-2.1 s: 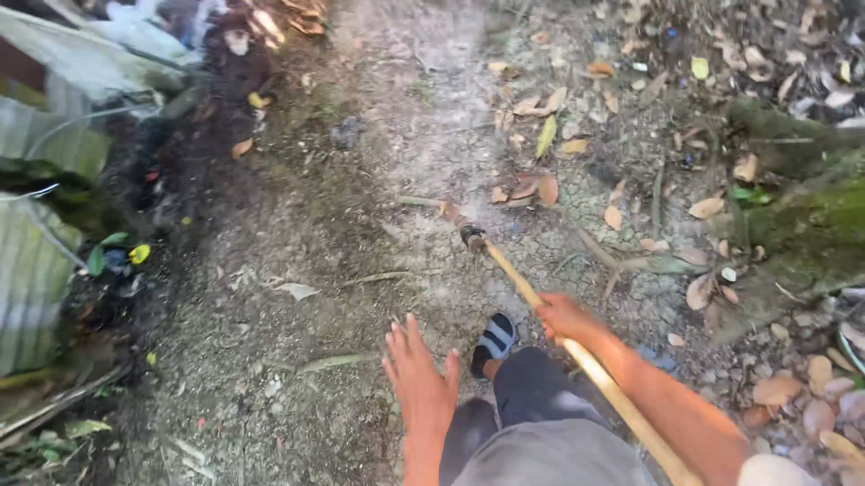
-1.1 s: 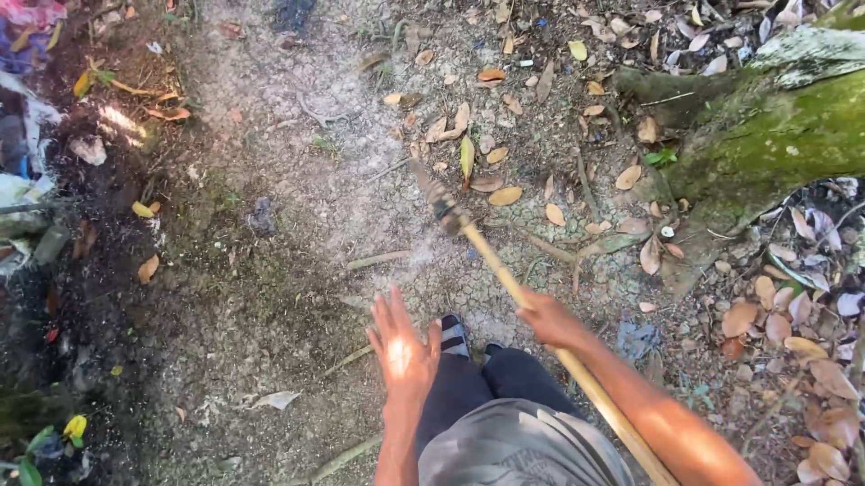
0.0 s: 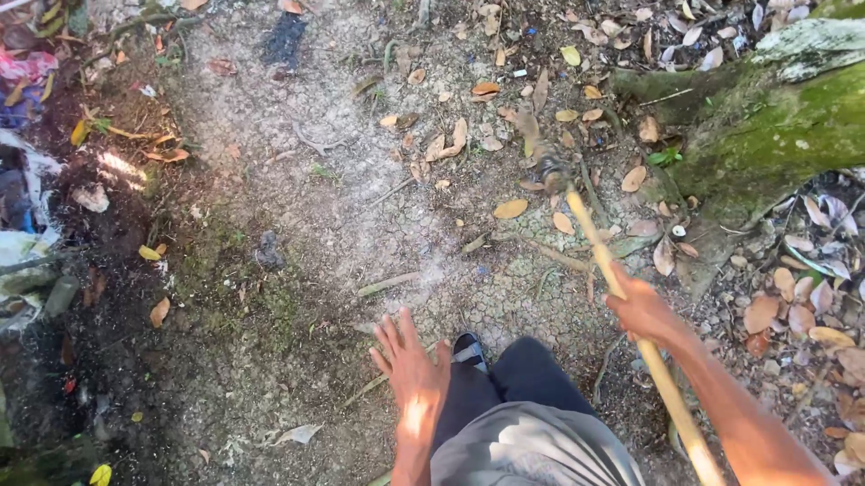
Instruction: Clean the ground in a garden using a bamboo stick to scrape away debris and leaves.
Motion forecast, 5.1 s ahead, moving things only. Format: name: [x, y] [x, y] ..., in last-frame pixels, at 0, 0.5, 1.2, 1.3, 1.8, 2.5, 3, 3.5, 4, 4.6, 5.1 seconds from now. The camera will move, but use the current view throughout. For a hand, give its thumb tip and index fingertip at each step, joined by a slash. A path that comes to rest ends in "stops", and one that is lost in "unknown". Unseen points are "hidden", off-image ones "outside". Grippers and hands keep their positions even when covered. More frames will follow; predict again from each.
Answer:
bamboo stick with blade tip: [624, 300] [575, 352] [716, 267] [706, 280] [626, 343] [779, 218] [735, 332] [743, 289] [726, 246] [604, 291] [564, 234]
left hand: [442, 343]/[401, 309] [478, 328]/[436, 296] [548, 341]/[501, 316] [550, 338]/[505, 311] [554, 321]/[509, 285] [553, 306]/[501, 280] [589, 289]/[551, 247] [593, 305]/[550, 268] [606, 304]/[562, 266] [555, 300]/[507, 272] [484, 253]/[438, 227]
right hand: [603, 299]/[610, 260] [569, 350]/[559, 327] [710, 273]/[703, 248] [711, 296]/[701, 271] [627, 342]/[612, 324] [760, 214]/[757, 187] [747, 345]/[735, 317] [730, 290]/[718, 272] [730, 279]/[729, 248] [576, 284]/[557, 266] [543, 225]/[535, 216]

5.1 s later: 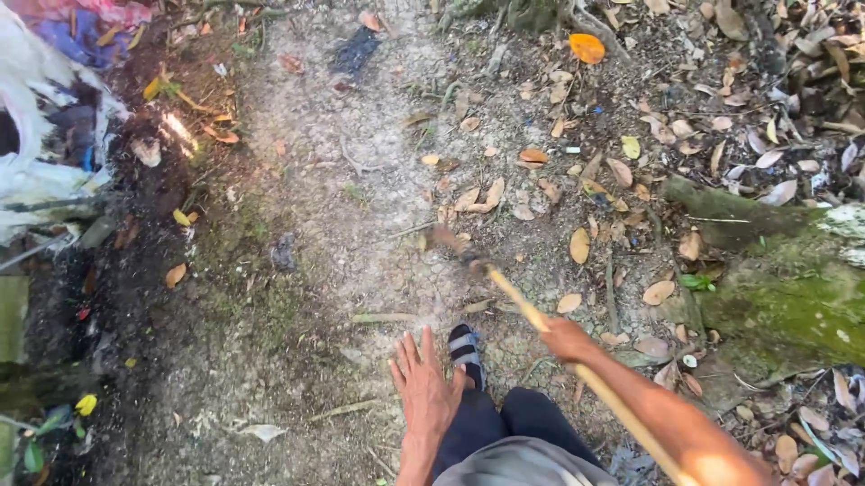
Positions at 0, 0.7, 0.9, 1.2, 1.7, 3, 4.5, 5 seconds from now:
bamboo stick with blade tip: [562, 348] [597, 286] [550, 321] [537, 356] [678, 306] [752, 305] [662, 287] [487, 281]
left hand: [459, 369]/[420, 327] [448, 309]/[411, 268] [451, 312]/[415, 270] [459, 317]/[423, 274] [470, 322]/[431, 281] [493, 331]/[457, 288] [506, 310]/[467, 269] [431, 283]/[392, 251]
right hand: [543, 332]/[539, 316] [587, 292]/[590, 264] [548, 334]/[543, 309] [536, 357]/[527, 333] [657, 296]/[664, 266] [733, 300]/[732, 273] [652, 299]/[661, 264] [465, 279]/[463, 267]

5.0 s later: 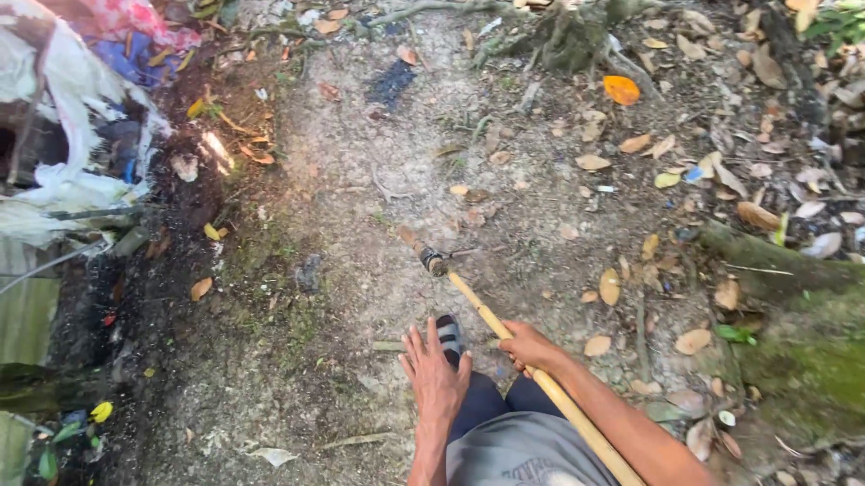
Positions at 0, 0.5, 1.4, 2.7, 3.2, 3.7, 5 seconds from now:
bamboo stick with blade tip: [520, 351] [537, 324] [495, 344] [621, 301] [510, 315] [589, 297] [456, 225]
left hand: [467, 359]/[427, 323] [398, 297]/[367, 260] [413, 303]/[381, 264] [464, 302]/[433, 264] [435, 308]/[397, 275] [449, 281]/[410, 247] [383, 160]/[358, 124]
right hand: [499, 349]/[495, 334] [527, 322]/[533, 303] [495, 353]/[497, 358] [623, 309]/[605, 302] [491, 312]/[490, 290] [578, 300]/[581, 283] [449, 225]/[445, 226]

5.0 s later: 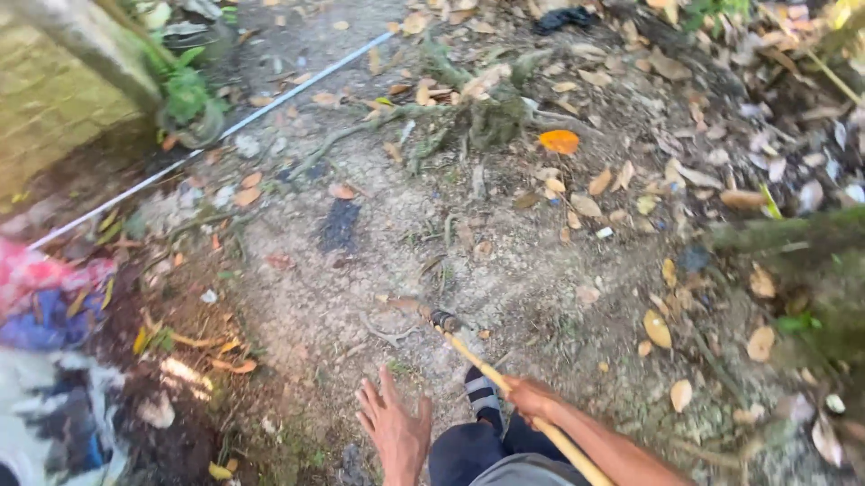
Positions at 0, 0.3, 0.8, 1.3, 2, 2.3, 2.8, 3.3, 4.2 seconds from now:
bamboo stick with blade tip: [507, 387] [597, 355] [597, 366] [597, 361] [575, 340] [587, 319] [689, 276] [610, 281] [692, 208]
left hand: [423, 396]/[375, 368] [419, 341]/[378, 307] [461, 338]/[423, 302] [477, 345]/[439, 308] [495, 341]/[456, 302] [481, 331]/[435, 300] [483, 338]/[437, 309] [516, 301]/[476, 266] [525, 165]/[506, 124]
right hand: [502, 394]/[494, 392] [582, 355]/[578, 339] [605, 394]/[602, 367] [606, 381]/[598, 361] [572, 350]/[567, 327] [583, 325]/[575, 300] [679, 291]/[679, 271] [604, 285]/[600, 262] [679, 234]/[694, 222]

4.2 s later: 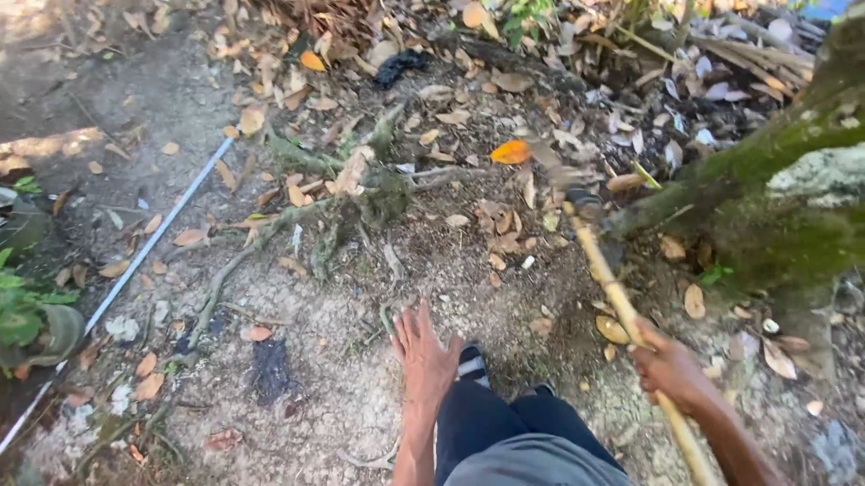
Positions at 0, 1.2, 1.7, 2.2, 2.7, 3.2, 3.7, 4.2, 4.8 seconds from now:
bamboo stick with blade tip: [629, 317] [734, 321] [625, 368] [701, 345] [693, 453] outside outside outside outside
oval yellow-brown leaf: [611, 329] [611, 329] [611, 329] [611, 329] [611, 329] [611, 329] [709, 419] [561, 266] [561, 266]
left hand: [458, 344]/[420, 307] [520, 388]/[481, 353] [553, 368]/[513, 327] [534, 383]/[491, 346] [604, 373]/[601, 315] [576, 408]/[591, 356] outside/[649, 444] outside/[612, 474] [508, 455]/[514, 391]
right hand: [630, 356]/[635, 328] [721, 337]/[719, 317] [626, 376]/[617, 351] [689, 351]/[692, 327] [676, 479]/[664, 475] outside outside outside outside

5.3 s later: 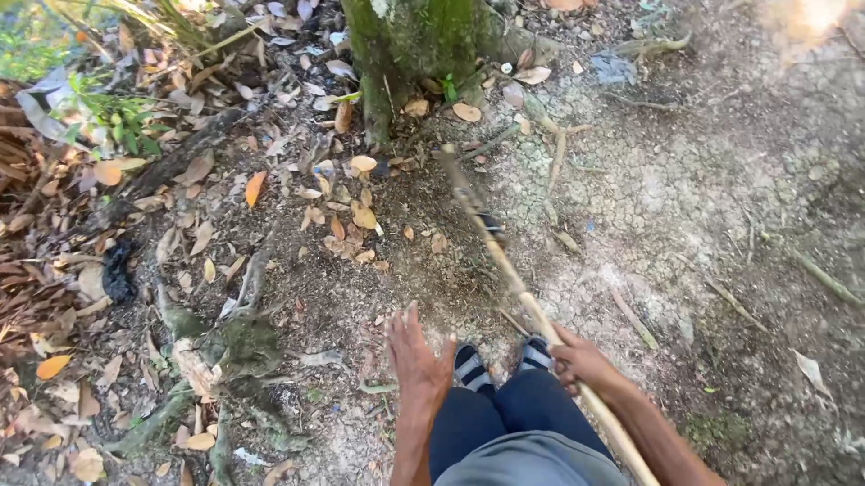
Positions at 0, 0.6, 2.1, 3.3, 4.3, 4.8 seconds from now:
bamboo stick with blade tip: [543, 324] [564, 389] [749, 102] [699, 88] [684, 102] [647, 128]
left hand: [453, 339]/[410, 305] [493, 357]/[456, 318] [600, 165]/[554, 149] [591, 132]/[541, 127] [562, 148]/[537, 138] [550, 162]/[522, 153]
right hand: [550, 352]/[552, 325] [571, 427]/[573, 398] [737, 105]/[729, 97] [691, 96]/[677, 87] [679, 106]/[666, 93] [649, 127]/[639, 127]

